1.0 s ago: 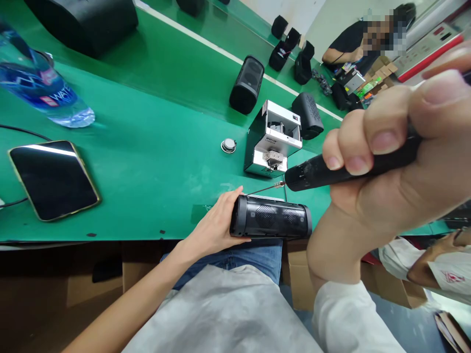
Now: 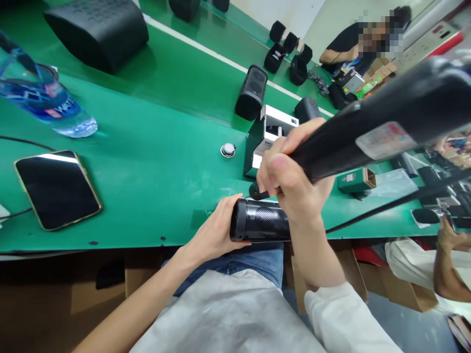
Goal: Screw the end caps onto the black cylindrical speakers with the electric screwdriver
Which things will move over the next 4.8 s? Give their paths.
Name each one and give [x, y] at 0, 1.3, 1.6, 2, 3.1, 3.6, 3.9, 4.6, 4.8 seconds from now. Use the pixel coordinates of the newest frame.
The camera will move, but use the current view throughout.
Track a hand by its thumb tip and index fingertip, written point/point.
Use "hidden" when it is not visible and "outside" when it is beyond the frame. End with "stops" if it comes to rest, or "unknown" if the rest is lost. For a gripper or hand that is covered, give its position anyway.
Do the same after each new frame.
black electric screwdriver: hidden [425, 71] [425, 84] outside [357, 165] outside [438, 86] [425, 84] [424, 92]

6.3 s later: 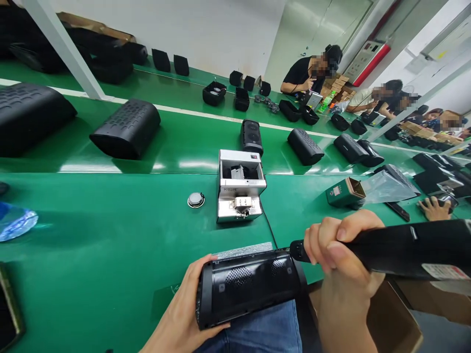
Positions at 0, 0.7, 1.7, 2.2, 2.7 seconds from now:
black electric screwdriver: [386, 250] [398, 157] outside outside outside
right hand: [325, 238]/[342, 243] [305, 137]/[318, 163] [374, 174]/[395, 183] [450, 227]/outside [409, 227]/[436, 229]

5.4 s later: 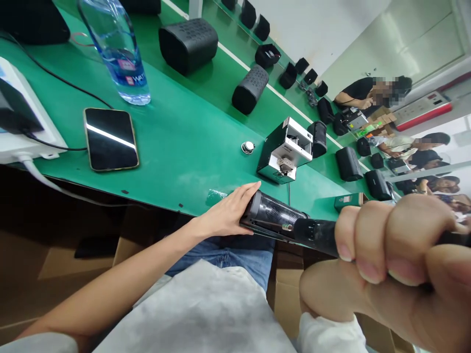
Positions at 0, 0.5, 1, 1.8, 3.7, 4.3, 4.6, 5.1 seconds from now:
black electric screwdriver: hidden hidden hidden [412, 124] hidden outside [403, 126] outside
left hand: [252, 234]/[262, 182] [250, 232]/[262, 186] [248, 228]/[262, 186] [245, 227]/[260, 184] [241, 218]/[253, 185] [244, 226]/[258, 183] [244, 225]/[258, 183] [248, 225]/[260, 182]

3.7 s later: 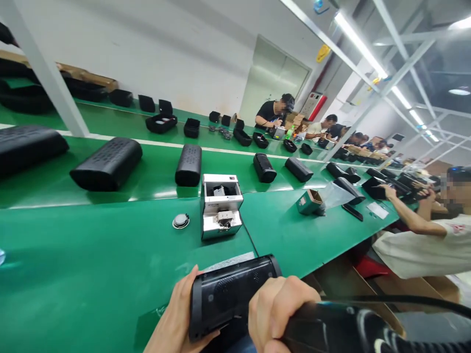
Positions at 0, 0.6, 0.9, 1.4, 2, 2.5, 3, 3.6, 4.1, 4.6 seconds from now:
black electric screwdriver: hidden [316, 199] [260, 168] [303, 196] outside [334, 310] [337, 298] [265, 164] [259, 159] [257, 162]
left hand: [205, 318]/[196, 270] [212, 328]/[197, 268] [211, 327]/[196, 267] [214, 325]/[197, 266] [216, 324]/[196, 265] [211, 329]/[202, 272] [211, 326]/[201, 271] [212, 329]/[198, 268] [211, 327]/[198, 267] [214, 326]/[199, 267]

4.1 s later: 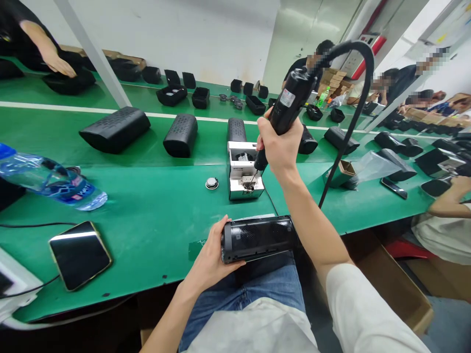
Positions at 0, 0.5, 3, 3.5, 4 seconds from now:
black electric screwdriver: [283, 113] [281, 114] [397, 239] outside [323, 220]
black cylindrical speaker: [259, 238] [260, 236] hidden [241, 237] [314, 144]
right hand: [256, 115]/[266, 118] [248, 119]/[259, 131] [346, 241]/[353, 237] outside [324, 208]/[317, 208]

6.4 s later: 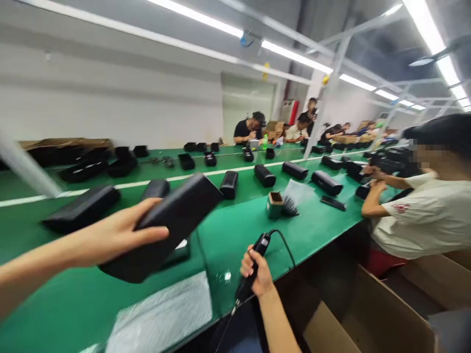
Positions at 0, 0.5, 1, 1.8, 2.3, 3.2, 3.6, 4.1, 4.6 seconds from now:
black electric screwdriver: [252, 267] [230, 299] [256, 302] [207, 219] [137, 191] [109, 200] [11, 230] [86, 251] [73, 258]
black cylindrical speaker: [163, 227] [186, 305] [168, 293] [180, 315] [186, 314] [184, 313] [181, 315] [186, 316] [181, 323]
left hand: [170, 253]/[173, 217] outside/[168, 297] [159, 309]/[175, 271] outside/[126, 296] outside/[128, 296] outside/[129, 294] outside/[129, 294] outside/[141, 302] outside/[139, 304]
right hand: [253, 251]/[251, 251] [206, 312]/[213, 278] [239, 297]/[242, 276] [186, 210]/[202, 202] [110, 196]/[130, 200] [83, 200]/[109, 204] outside/[22, 230] outside/[59, 271] outside/[47, 281]

